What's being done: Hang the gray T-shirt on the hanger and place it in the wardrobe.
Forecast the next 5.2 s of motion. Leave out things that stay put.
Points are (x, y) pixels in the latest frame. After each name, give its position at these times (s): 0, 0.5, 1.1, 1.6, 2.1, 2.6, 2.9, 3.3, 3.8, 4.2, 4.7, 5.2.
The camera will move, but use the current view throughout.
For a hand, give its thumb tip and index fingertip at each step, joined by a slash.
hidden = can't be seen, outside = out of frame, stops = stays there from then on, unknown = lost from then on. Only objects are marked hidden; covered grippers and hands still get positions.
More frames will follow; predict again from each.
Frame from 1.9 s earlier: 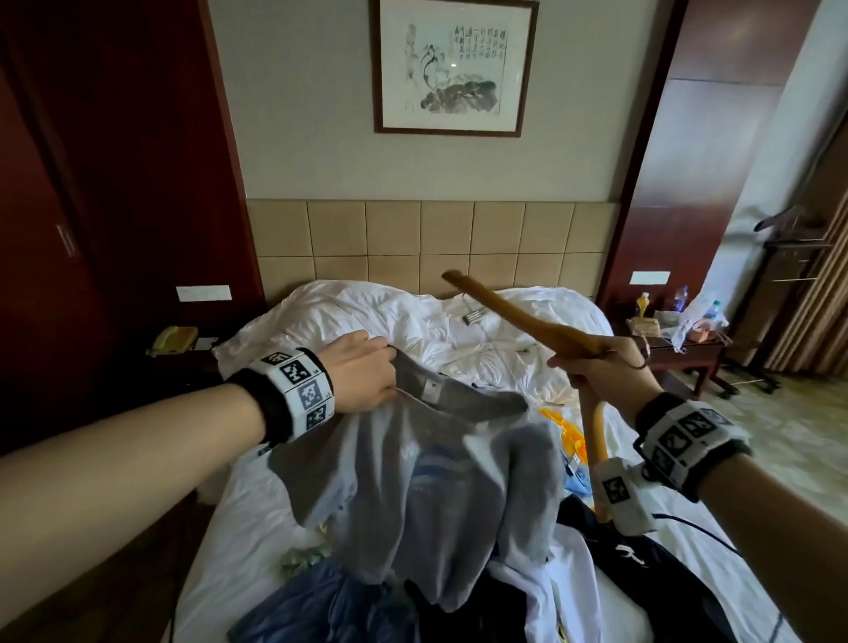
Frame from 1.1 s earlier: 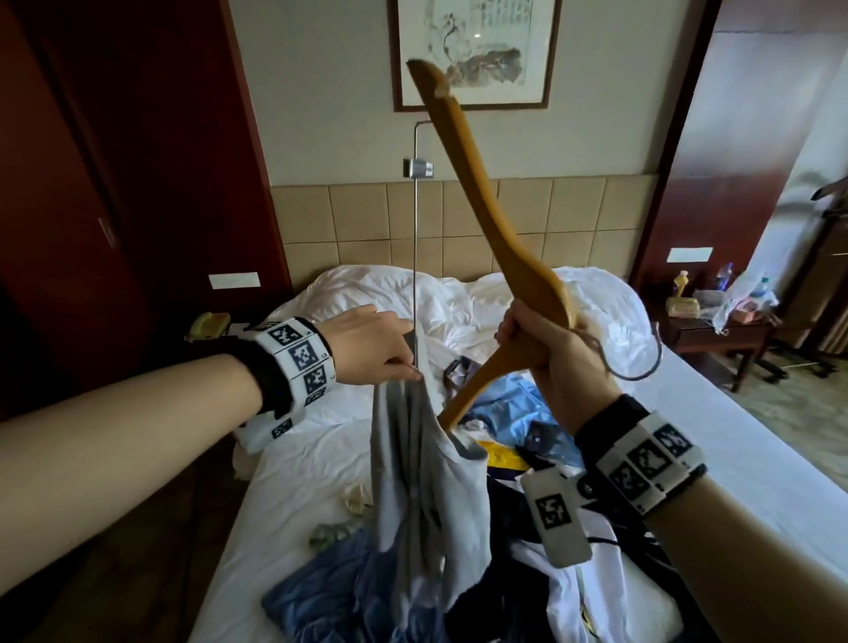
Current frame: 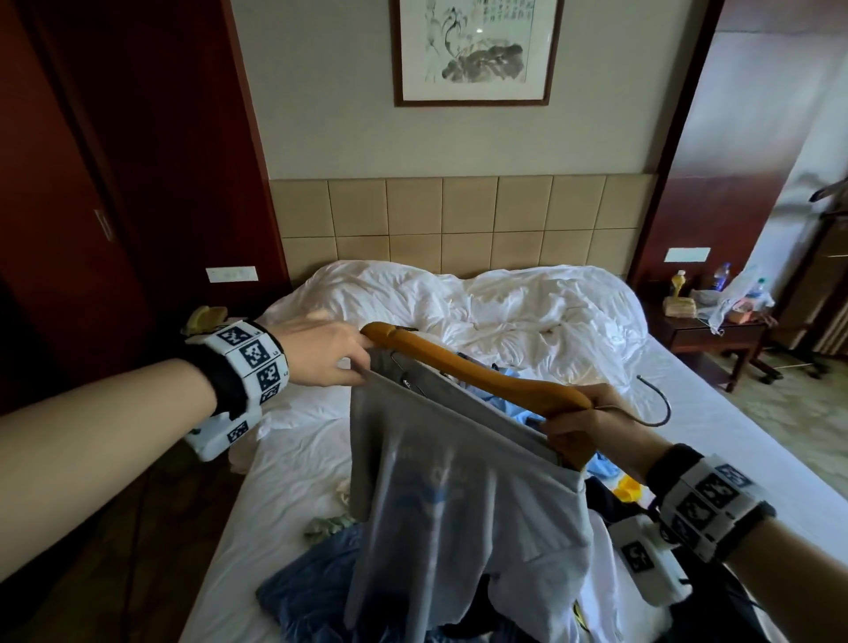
light gray T-shirt: (457, 504) (462, 501) (467, 510) (465, 491) (457, 487) (450, 497) (448, 501) (447, 494) (447, 494) (443, 497) (355, 552) outside
wooden hanger with metal clips: (556, 400) (535, 409) (494, 340) (475, 294) (459, 303) (461, 320) (457, 328) (452, 331) (442, 321) (414, 320) (219, 356) hidden
left hand: (367, 383)/(354, 386) (357, 349)/(362, 362) (460, 374)/(451, 360) (436, 328)/(423, 318) (425, 342)/(407, 343) (426, 354)/(410, 351) (422, 362)/(408, 358) (417, 366)/(401, 363) (410, 358)/(395, 358) (387, 346)/(378, 344) (274, 400)/(284, 413) outside
right hand: (542, 430)/(536, 418) (530, 438)/(503, 422) (486, 359)/(496, 368) (553, 383)/(565, 384) (545, 366)/(550, 372) (516, 401)/(506, 399) (514, 406)/(513, 409) (535, 391)/(524, 372) (520, 387)/(511, 358) (502, 419)/(519, 414) (297, 445)/(334, 460) outside

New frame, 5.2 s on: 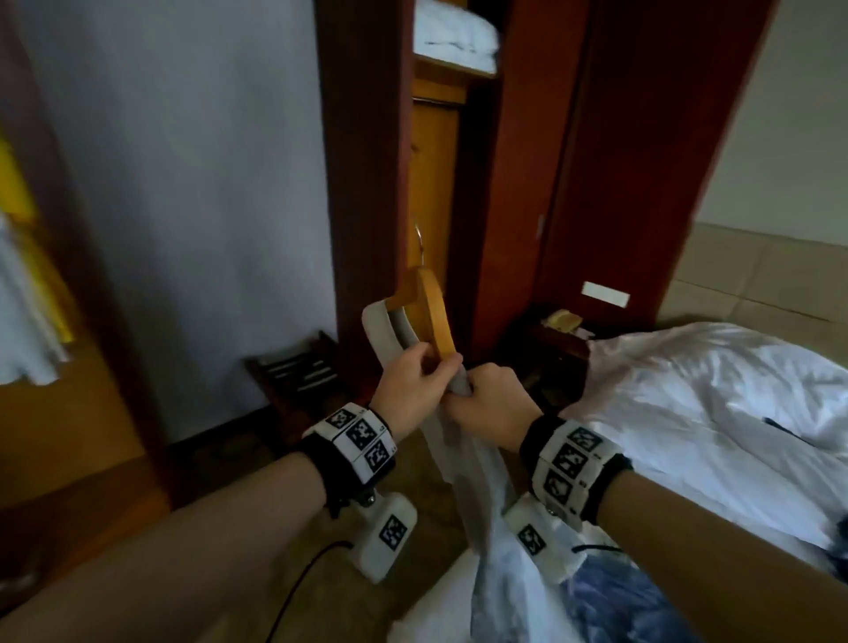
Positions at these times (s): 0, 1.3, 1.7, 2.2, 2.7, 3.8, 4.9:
light gray T-shirt: (484, 510) outside outside outside outside outside outside
wooden hanger with metal clips: (424, 292) outside outside outside outside outside outside
left hand: (460, 352)/(456, 365) outside outside outside outside outside outside
right hand: (444, 396)/(459, 412) outside outside outside outside outside outside

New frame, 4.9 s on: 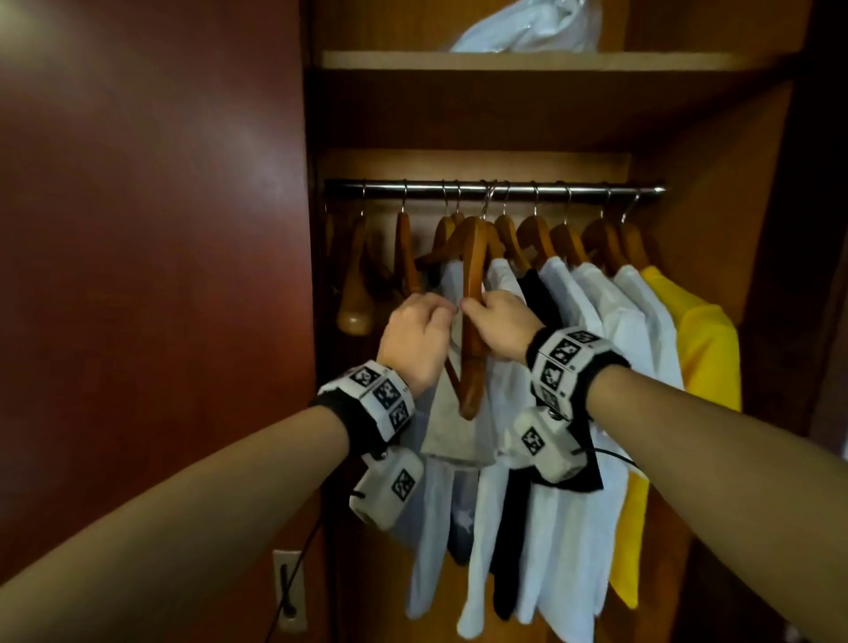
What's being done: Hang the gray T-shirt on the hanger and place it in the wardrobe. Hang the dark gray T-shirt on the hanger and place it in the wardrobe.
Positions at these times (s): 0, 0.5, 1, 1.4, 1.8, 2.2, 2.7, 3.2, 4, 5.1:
wooden hanger with crossbar: (474, 245) (562, 410) hidden hidden hidden hidden hidden hidden hidden hidden
left hand: (449, 311)/(460, 315) (548, 423)/(537, 394) unknown
right hand: (461, 296)/(467, 321) (613, 608)/outside unknown

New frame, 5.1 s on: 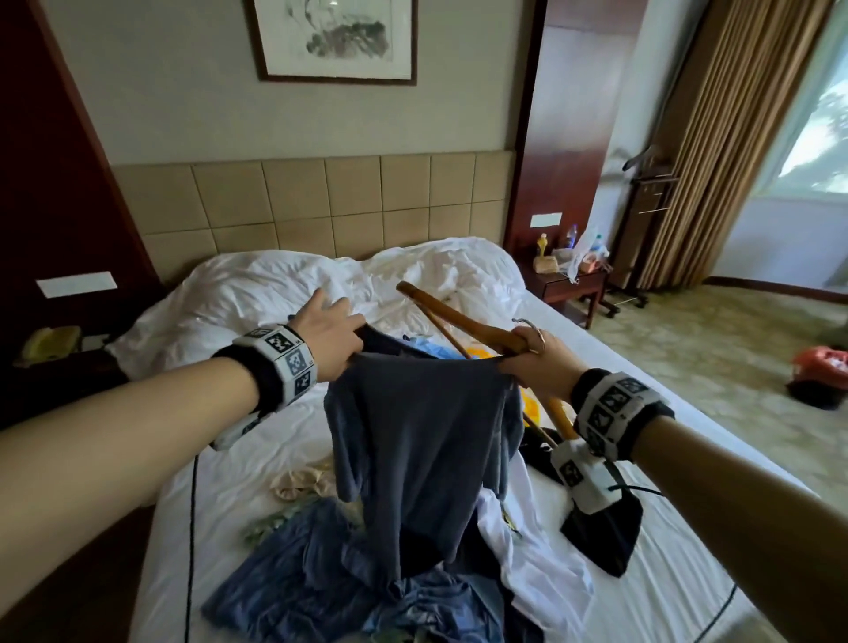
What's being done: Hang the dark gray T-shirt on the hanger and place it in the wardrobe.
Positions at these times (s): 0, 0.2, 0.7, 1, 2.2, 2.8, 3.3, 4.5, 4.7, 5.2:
dark gray T-shirt: (421, 444) (421, 444) (364, 456) (365, 456) (415, 486) (431, 497) (431, 487) hidden hidden hidden
wooden hanger with crossbar: (514, 343) (515, 341) (501, 252) (480, 251) (471, 380) (446, 329) (411, 312) hidden hidden hidden
left hand: (352, 355)/(348, 350) (354, 341)/(351, 340) (355, 334)/(346, 338) (332, 323)/(328, 331) (304, 362)/(310, 356) (410, 365)/(395, 353) (377, 356)/(358, 357) unknown
right hand: (501, 370)/(510, 362) (494, 361)/(507, 362) (473, 257)/(468, 252) (458, 259)/(456, 258) (454, 401)/(453, 401) (441, 357)/(448, 356) (482, 374)/(470, 357) unknown

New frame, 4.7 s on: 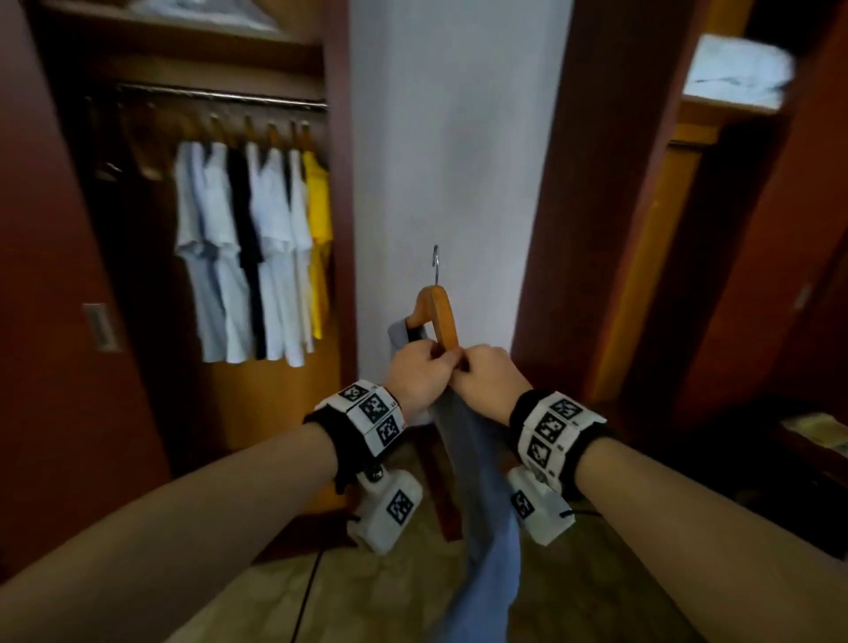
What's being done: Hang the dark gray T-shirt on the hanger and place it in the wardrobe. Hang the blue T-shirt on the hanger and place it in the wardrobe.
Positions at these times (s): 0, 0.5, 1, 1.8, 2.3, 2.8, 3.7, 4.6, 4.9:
dark gray T-shirt: (480, 510) (248, 424) (183, 303) (188, 236) (177, 205) (185, 203) (176, 209) (176, 209) hidden
wooden hanger with crossbar: (435, 305) (231, 252) (157, 174) (163, 146) (153, 120) (164, 114) (161, 121) (161, 121) hidden
wooden hanger with crossbar: hidden (158, 127) (158, 127) (158, 127) (139, 116) (127, 116) (145, 110) (253, 239) (349, 353)
left hand: (462, 342)/(458, 368) (248, 277)/(250, 293) (169, 186)/(174, 207) (169, 148)/(168, 167) (162, 144)/(149, 136) (144, 147)/(130, 134) (154, 148)/(141, 126) (232, 240)/(232, 223) (336, 359)/(341, 344)
right hand: (447, 370)/(447, 381) (223, 302)/(245, 310) (158, 210)/(163, 217) (159, 174)/(164, 179) (154, 139)/(162, 143) (163, 133)/(172, 139) (155, 124)/(164, 140) (233, 277)/(239, 280) (338, 374)/(339, 378)

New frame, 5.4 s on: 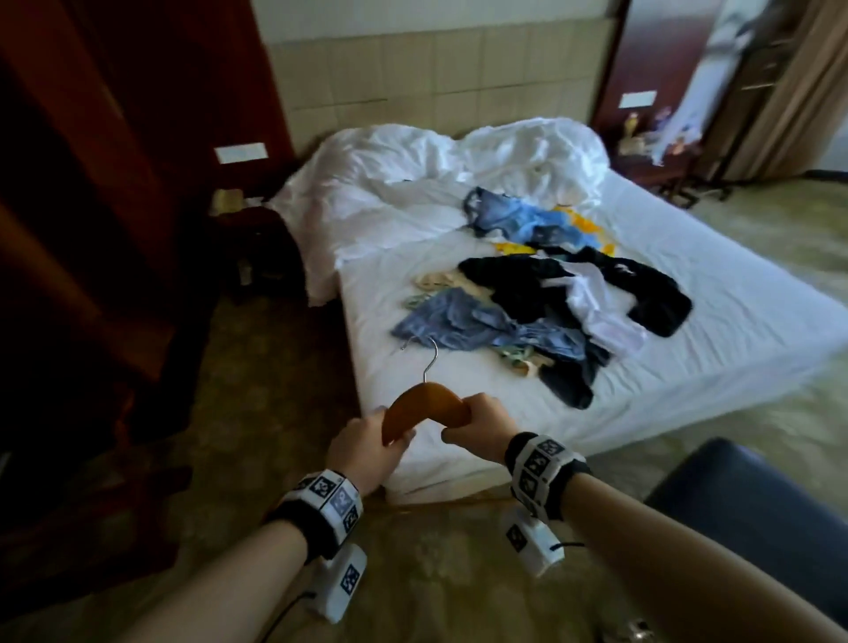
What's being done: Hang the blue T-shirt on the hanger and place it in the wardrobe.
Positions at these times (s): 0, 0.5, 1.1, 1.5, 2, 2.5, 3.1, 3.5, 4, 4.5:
wooden hanger with crossbar: (425, 403) (557, 310) (583, 279) (583, 283) (544, 324) (555, 281) (575, 118) (580, 86) (593, 98) outside
blue printed T-shirt: (464, 325) (464, 325) (464, 325) (460, 320) (448, 336) (458, 304) (521, 216) (509, 193) (519, 207) (502, 203)
left hand: (418, 426)/(400, 426) (538, 327)/(526, 325) (561, 292)/(566, 281) (530, 319)/(534, 317) (526, 341)/(529, 342) (538, 284)/(531, 293) (502, 151)/(489, 154) (492, 118)/(488, 120) (520, 108)/(509, 112) (525, 110)/(516, 116)
right hand: (442, 435)/(456, 432) (552, 336)/(561, 338) (576, 269)/(575, 290) (571, 296)/(580, 294) (546, 335)/(546, 330) (556, 293)/(559, 286) (571, 132)/(576, 125) (578, 103)/(581, 102) (584, 117)/(590, 119) (628, 0)/outside

